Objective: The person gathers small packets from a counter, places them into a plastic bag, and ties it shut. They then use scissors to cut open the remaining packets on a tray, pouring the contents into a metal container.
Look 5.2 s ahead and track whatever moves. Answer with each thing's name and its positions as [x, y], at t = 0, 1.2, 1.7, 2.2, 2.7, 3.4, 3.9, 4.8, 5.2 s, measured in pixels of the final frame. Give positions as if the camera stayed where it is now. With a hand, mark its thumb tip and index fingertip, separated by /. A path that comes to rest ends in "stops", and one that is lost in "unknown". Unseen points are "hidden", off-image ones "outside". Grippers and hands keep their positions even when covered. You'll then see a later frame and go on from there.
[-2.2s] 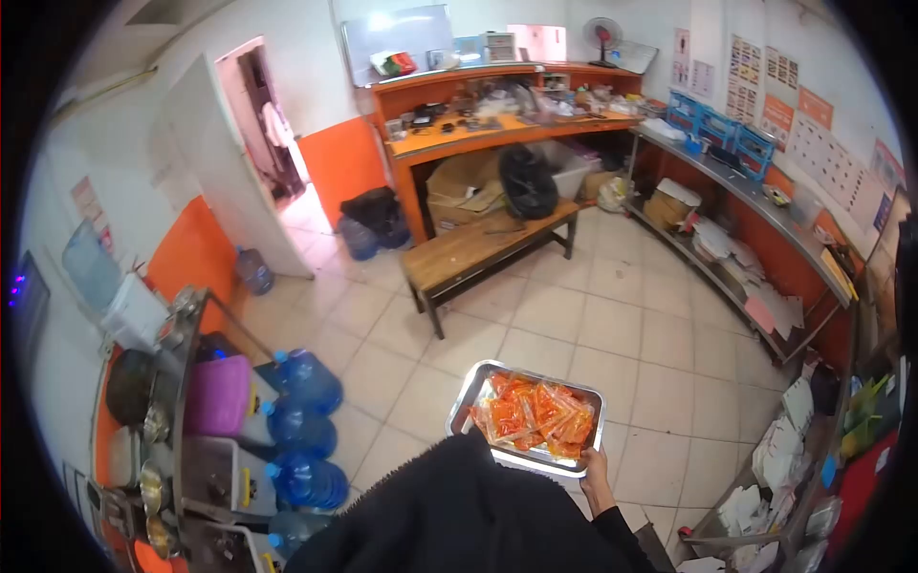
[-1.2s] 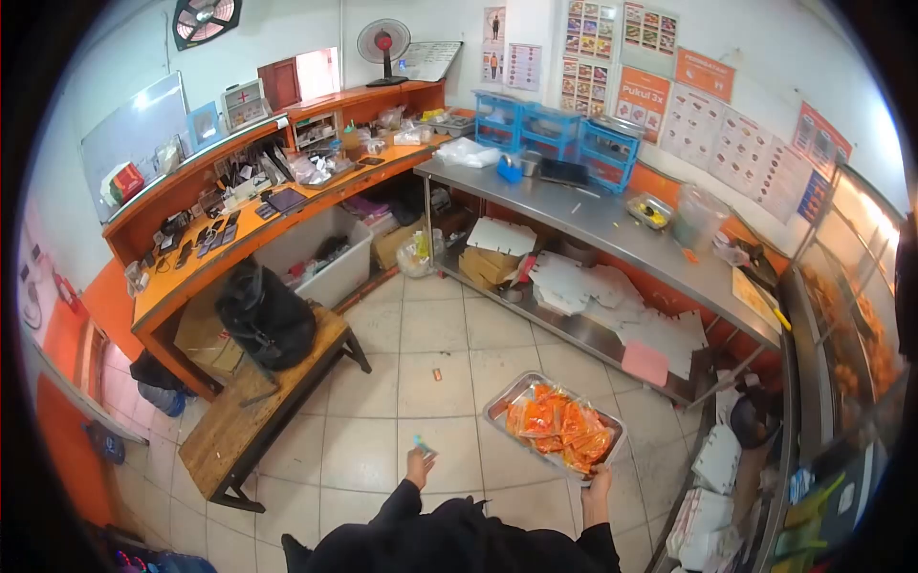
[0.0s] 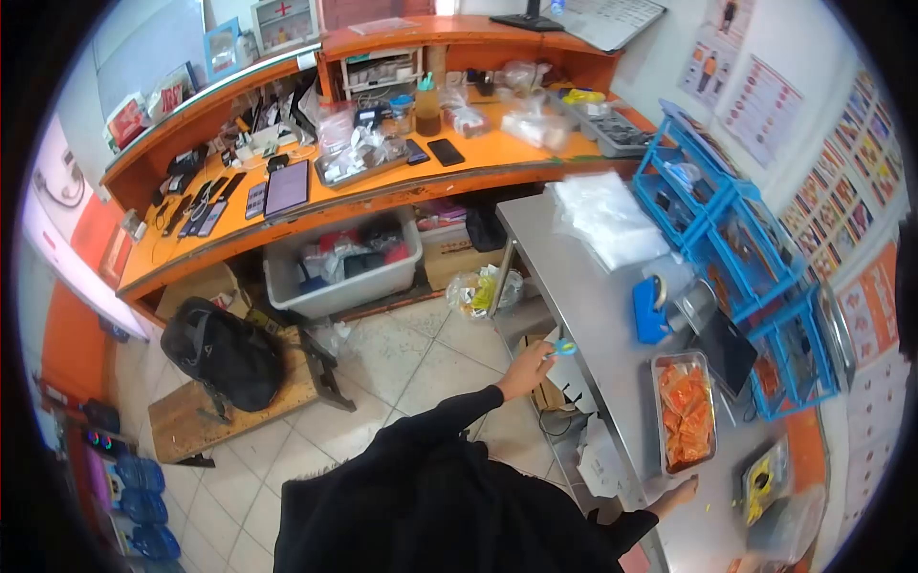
scissors with light blue handles: [561, 348] hidden hidden hidden hidden hidden hidden [554, 209] hidden
bunch of crumpled white wrappers: [364, 149] [356, 147] [351, 151] [358, 148] [363, 127] [379, 125] [367, 119] [441, 197] [449, 299]
stack of small clear zip bags: hidden [346, 154] [346, 154] [346, 154] [346, 154] [346, 154] [354, 101] [349, 162] [349, 162]
left hand: [555, 360]/[552, 351] [369, 179]/[354, 172] [343, 170]/[336, 167] [339, 156]/[336, 153] [349, 130]/[357, 134] [358, 100]/[347, 105] [327, 89]/[326, 87] [440, 197]/[448, 206] [445, 298]/[441, 292]
right hand: [693, 472]/[693, 467] [354, 154]/[352, 127] [365, 137]/[368, 130] [369, 154]/[366, 146] [367, 129]/[367, 125] [383, 121]/[383, 121] [375, 117]/[373, 118] [452, 205]/[446, 209] [448, 301]/[444, 303]

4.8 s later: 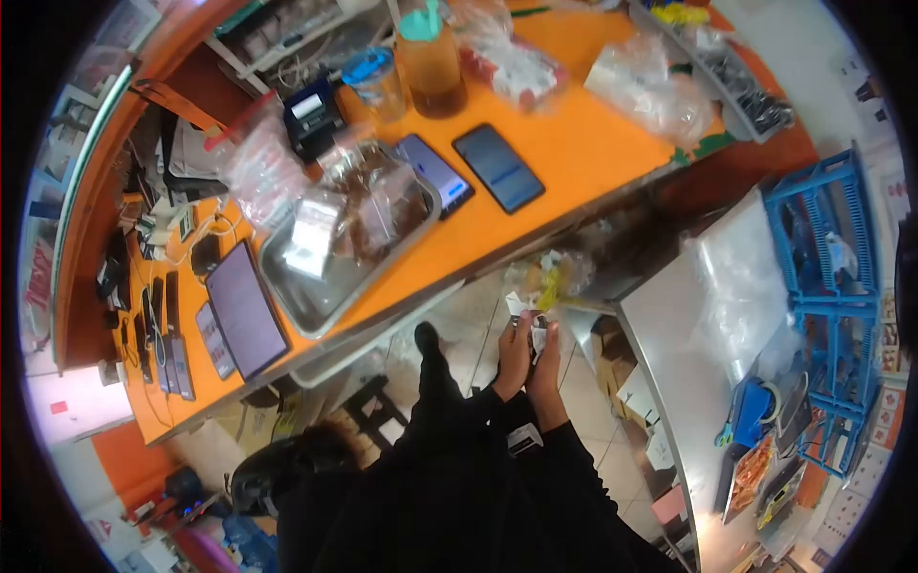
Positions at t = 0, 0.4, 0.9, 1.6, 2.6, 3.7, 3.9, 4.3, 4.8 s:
bunch of crumpled white wrappers: [528, 321] [536, 395] [518, 419] [535, 360] [524, 291] hidden hidden hidden hidden
clear plastic bag of wrappers with a yellow packet: [549, 278] [549, 278] [549, 278] [549, 278] [544, 275] [521, 290] [523, 288] [516, 296] [510, 356]
left hand: [523, 316]/[536, 318] [529, 390]/[520, 373] [520, 454]/[516, 450] [508, 323]/[502, 319] [512, 301]/[515, 301] [498, 315]/[495, 310] [504, 311]/[502, 305] [505, 316]/[499, 309] [496, 389]/[489, 360]
right hand: [546, 326]/[533, 321] [532, 389]/[526, 385] [524, 407]/[523, 407] [534, 358]/[536, 351] [522, 297]/[533, 284] [509, 318]/[503, 309] [509, 322]/[506, 308] [537, 303]/[541, 295] [534, 378]/[536, 372]

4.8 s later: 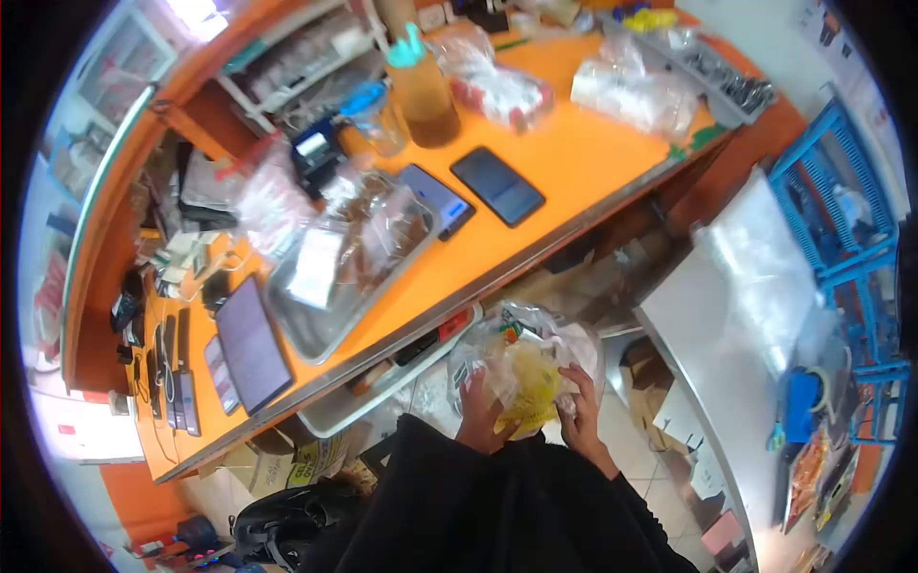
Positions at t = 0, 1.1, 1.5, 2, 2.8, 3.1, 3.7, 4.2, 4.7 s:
clear plastic bag of wrappers with a yellow packet: [525, 370] [674, 128] [646, 155] [753, 99] [758, 151] [784, 150] [802, 123] [835, 82] [765, 122]
left hand: [517, 417]/[506, 386] [722, 119]/[706, 99] [671, 160]/[654, 145] [759, 106]/[746, 18] [778, 137]/[766, 140] [749, 221]/[748, 213] [753, 206]/[753, 194] [899, 268]/[856, 294] [805, 231]/[810, 200]
right hand: [557, 399]/[559, 392] [711, 111]/[717, 87] [658, 152]/[672, 128] [832, 121]/[843, 105] [811, 202]/[812, 172] [765, 136]/[754, 105] [831, 217]/[843, 199] [897, 254]/[888, 273] [842, 245]/[848, 216]

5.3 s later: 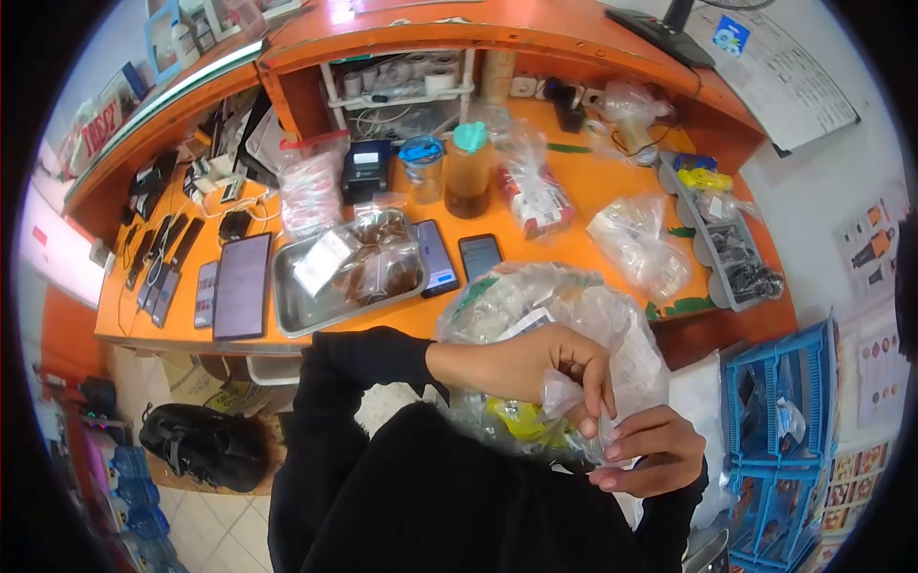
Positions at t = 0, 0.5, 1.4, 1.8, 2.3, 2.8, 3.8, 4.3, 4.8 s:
clear plastic bag of wrappers with a yellow packet: [549, 358] [418, 246] [377, 190] [375, 231] [378, 246] [389, 247] [396, 248] [386, 243] [382, 239]
small white paper wrapper: hidden hidden [499, 103] [424, 151] [436, 202] [426, 197] hidden hidden hidden
left hand: [582, 427]/[584, 415] [307, 322]/[303, 295] [367, 179]/[365, 150] [386, 273]/[408, 228] [396, 213]/[393, 189] [410, 195]/[414, 193] [412, 199]/[411, 187] [412, 234]/[402, 179] [370, 199]/[395, 220]
right hand: [596, 477]/[600, 481] [553, 152]/[549, 146] [500, 112]/[500, 98] [430, 156]/[433, 137] [443, 210]/[439, 178] [450, 205]/[438, 196] [417, 192]/[417, 180] [424, 216]/[423, 177] [461, 176]/[451, 178]

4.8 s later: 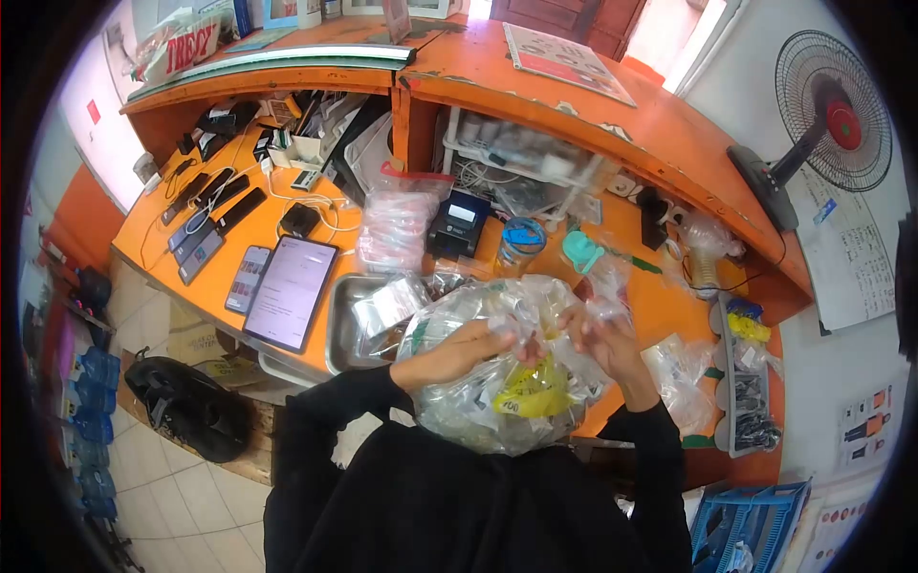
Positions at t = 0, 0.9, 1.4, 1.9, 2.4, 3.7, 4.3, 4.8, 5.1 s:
clear plastic bag of wrappers with a yellow packet: [502, 365] [500, 365] [493, 363] [498, 374] [516, 398] [414, 494] outside stops
left hand: [512, 333]/[524, 356] [551, 351]/[548, 356] [514, 387]/[513, 366] [514, 368]/[518, 371] [472, 434]/[504, 439] [443, 493]/[441, 487] outside outside outside
right hand: [590, 329]/[581, 326] [556, 360]/[551, 331] [539, 378]/[542, 361] [546, 354]/[538, 327] [592, 397]/[586, 391] [418, 537]/[434, 532] outside outside outside

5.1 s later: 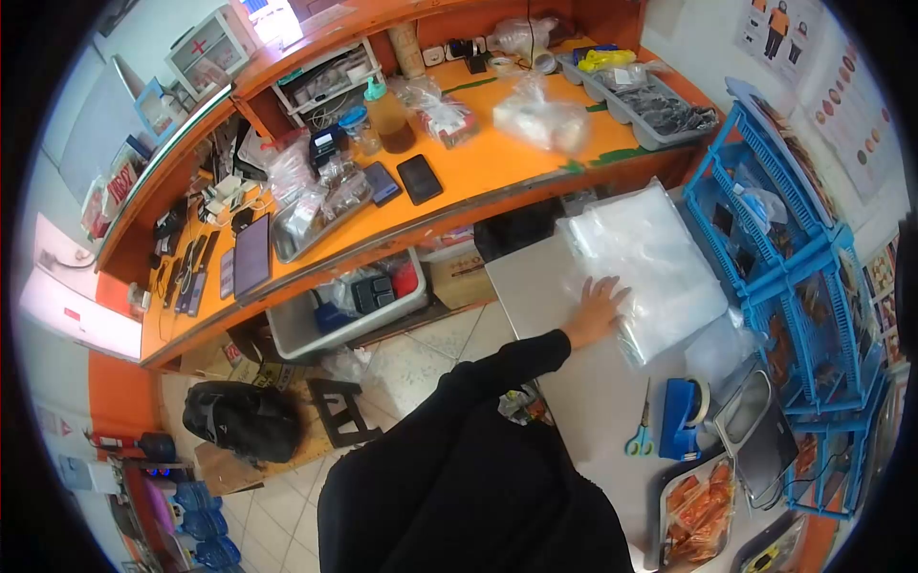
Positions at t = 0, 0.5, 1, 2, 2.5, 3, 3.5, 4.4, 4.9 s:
scissors with light blue handles: [641, 427] [641, 427] [641, 427] [624, 500] outside outside outside outside outside
orange sauce packet: hidden hidden hidden hidden [707, 509] [713, 538] [715, 559] [723, 566] [720, 559]
left hand: [623, 315]/[628, 289] [623, 311]/[628, 288] [620, 311]/[625, 288] [564, 378]/[571, 366] [709, 512]/[723, 499] [725, 532]/[726, 531] [713, 554]/[725, 555] [718, 563]/[731, 561] [715, 558]/[732, 552]
right hand: [704, 544]/[713, 547] [701, 544]/[708, 552] [672, 494]/[685, 496] [618, 510]/[626, 490] outside outside outside outside outside

